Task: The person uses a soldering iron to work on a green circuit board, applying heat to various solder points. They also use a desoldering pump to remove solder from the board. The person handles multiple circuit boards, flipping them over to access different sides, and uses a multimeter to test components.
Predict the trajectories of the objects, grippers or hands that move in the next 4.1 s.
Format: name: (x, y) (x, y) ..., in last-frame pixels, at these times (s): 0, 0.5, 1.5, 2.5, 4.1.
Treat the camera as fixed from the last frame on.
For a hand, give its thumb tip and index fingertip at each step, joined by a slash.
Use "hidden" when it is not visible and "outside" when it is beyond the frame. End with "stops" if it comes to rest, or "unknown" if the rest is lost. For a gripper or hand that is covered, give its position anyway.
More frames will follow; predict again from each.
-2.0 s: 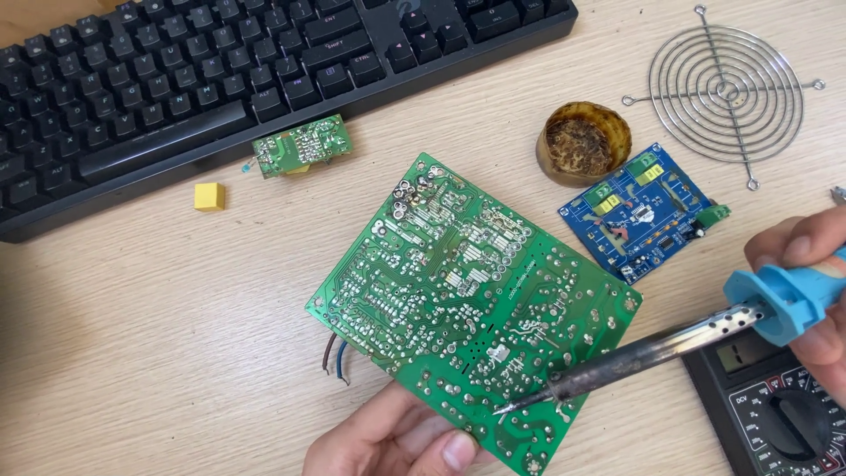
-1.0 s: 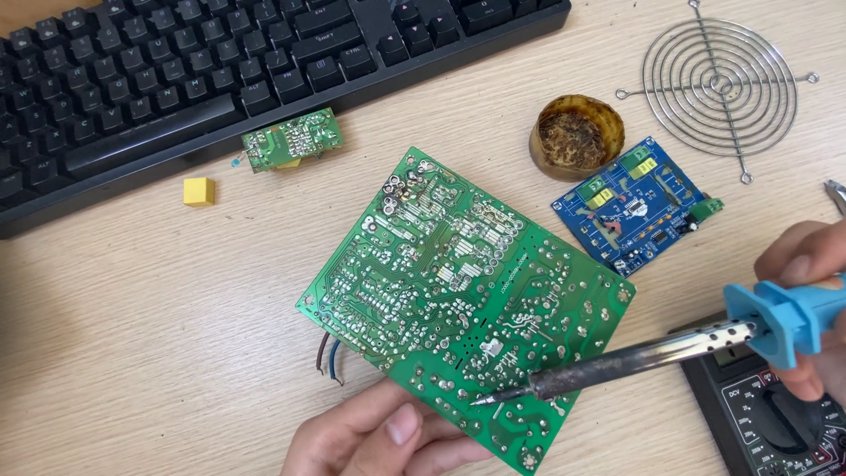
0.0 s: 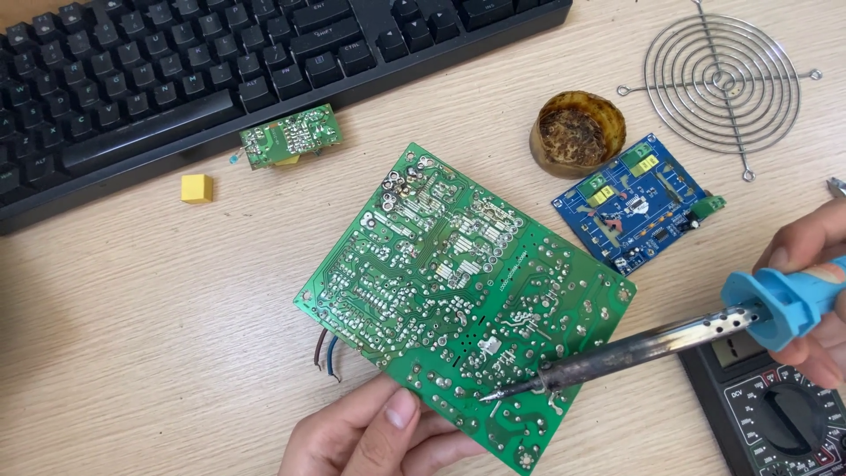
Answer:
soldering iron with blue handle: (736, 319) (742, 322) (758, 337) (716, 297) (751, 299)
right hand: (842, 291)/(780, 258) (797, 328)/(796, 267) outside (793, 271)/(761, 233) (798, 294)/(807, 237)

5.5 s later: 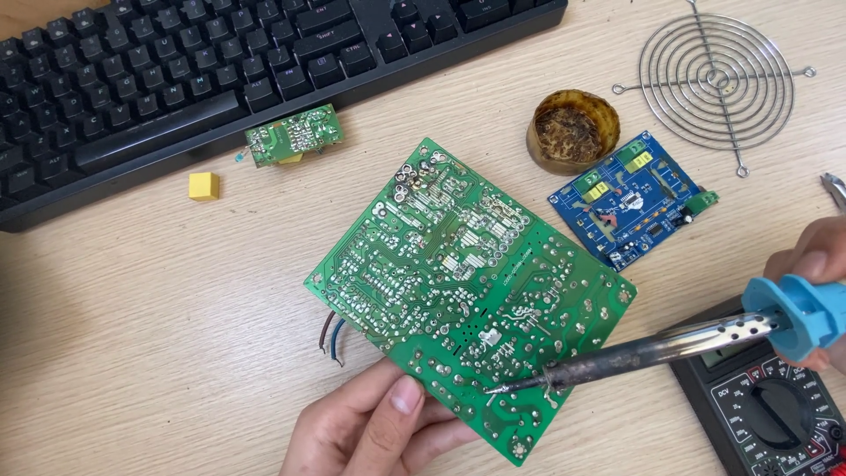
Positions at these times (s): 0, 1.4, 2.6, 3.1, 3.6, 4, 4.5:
soldering iron with blue handle: (756, 325) (750, 323) hidden hidden (845, 218) (777, 295) (738, 297)
round cup of brown rosin flux: (572, 132) (572, 132) (572, 132) (579, 145) (561, 223) (511, 405) (553, 407)
left hand: (414, 388)/(449, 349) (414, 386)/(452, 351) (413, 386)/(445, 416) (575, 207)/(523, 111) (512, 290)/(542, 162) (455, 444)/(503, 321) (535, 420)/(515, 320)
right hand: outside/(802, 270) outside/(788, 258) unknown

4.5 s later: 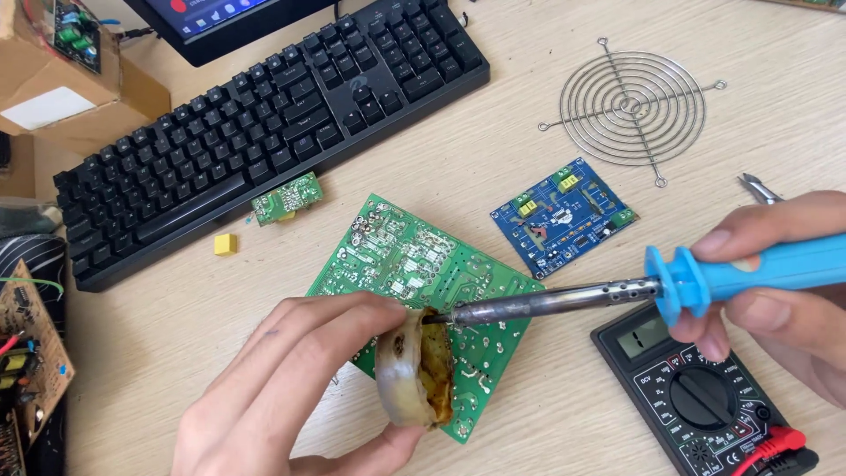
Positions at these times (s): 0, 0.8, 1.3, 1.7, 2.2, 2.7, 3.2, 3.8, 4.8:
soldering iron with blue handle: (650, 287) (667, 286) (628, 268) (614, 275) (599, 283) (598, 284) (605, 281) (599, 286) (606, 286)
round cup of brown rosin flux: (415, 368) (414, 355) (413, 366) (432, 404) (439, 415) (441, 417) (443, 417) (423, 409) (427, 417)
left hand: (432, 388)/(405, 313) (411, 391)/(408, 303) (399, 396)/(410, 328) (406, 426)/(431, 375) (405, 445)/(434, 399) (396, 448)/(431, 403) (407, 447)/(438, 395) (374, 451)/(426, 389) (387, 433)/(426, 380)
right hand: (750, 307)/(712, 240) (773, 296)/(730, 235) (712, 266)/(669, 228) (688, 255)/(640, 231) (660, 259)/(616, 244) (657, 258)/(613, 244) (666, 253)/(624, 238) (666, 267)/(621, 242) (679, 264)/(633, 238)

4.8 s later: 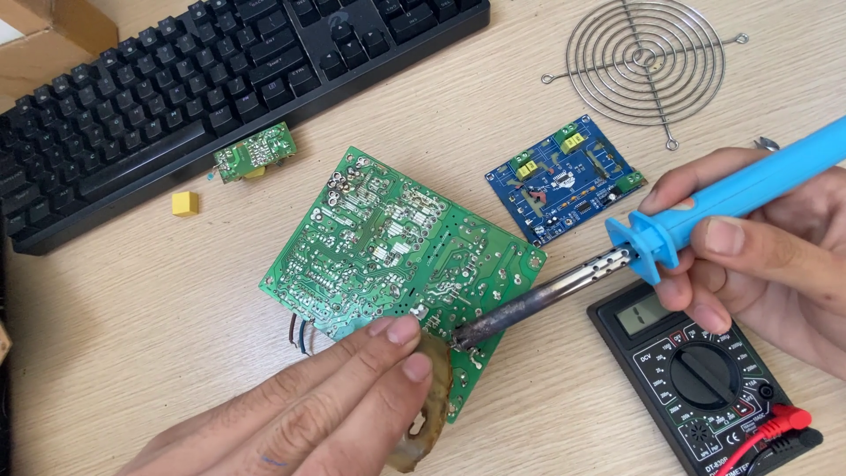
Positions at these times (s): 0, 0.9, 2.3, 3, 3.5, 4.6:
soldering iron with blue handle: (617, 257) (600, 267) (656, 273) (636, 280) (633, 279) (665, 260)
round cup of brown rosin flux: (423, 399) (403, 399) (426, 409) (436, 411) (433, 410) (395, 408)
left hand: (376, 415)/(422, 358) (377, 404)/(421, 352) (414, 394)/(437, 359) (404, 415)/(442, 358) (415, 395)/(440, 361) (349, 463)/(367, 340)
right hand: (703, 233)/(649, 204) (678, 251)/(628, 218) (753, 246)/(694, 215) (727, 259)/(671, 224) (726, 253)/(669, 221) (771, 249)/(719, 202)

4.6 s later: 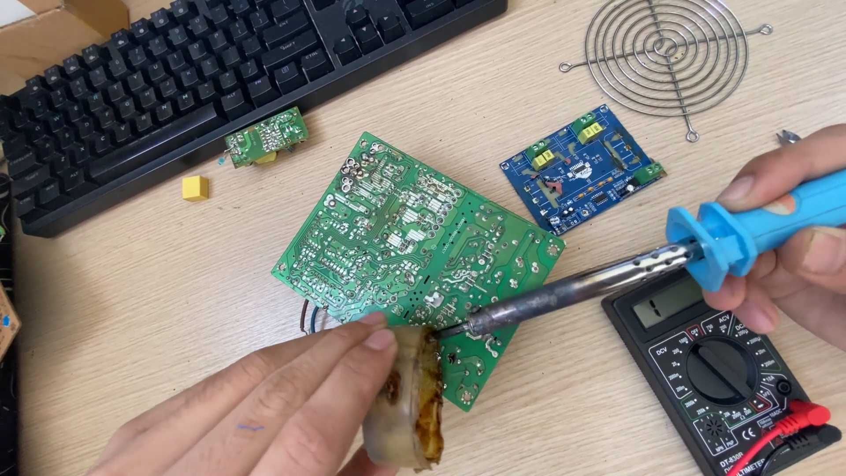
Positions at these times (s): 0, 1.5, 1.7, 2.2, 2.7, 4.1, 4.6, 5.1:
soldering iron with blue handle: (679, 254) (639, 264) (644, 265) (638, 262) (650, 240) hidden hidden hidden
large green circuit board: (418, 264) (418, 264) (418, 264) (418, 264) (418, 264) (418, 264) (370, 256) (369, 270)
round cup of brown rosin flux: (404, 397) (456, 404) (461, 405) (452, 400) hidden outside stops
left hand: (357, 451)/(378, 328) (436, 372)/(454, 355) (434, 372)/(441, 328) (414, 368)/(447, 350) unknown
right hand: (790, 244)/(736, 196) (728, 235)/(669, 208) (734, 234)/(674, 204) (729, 231)/(669, 205) (745, 209)/(686, 189) unknown

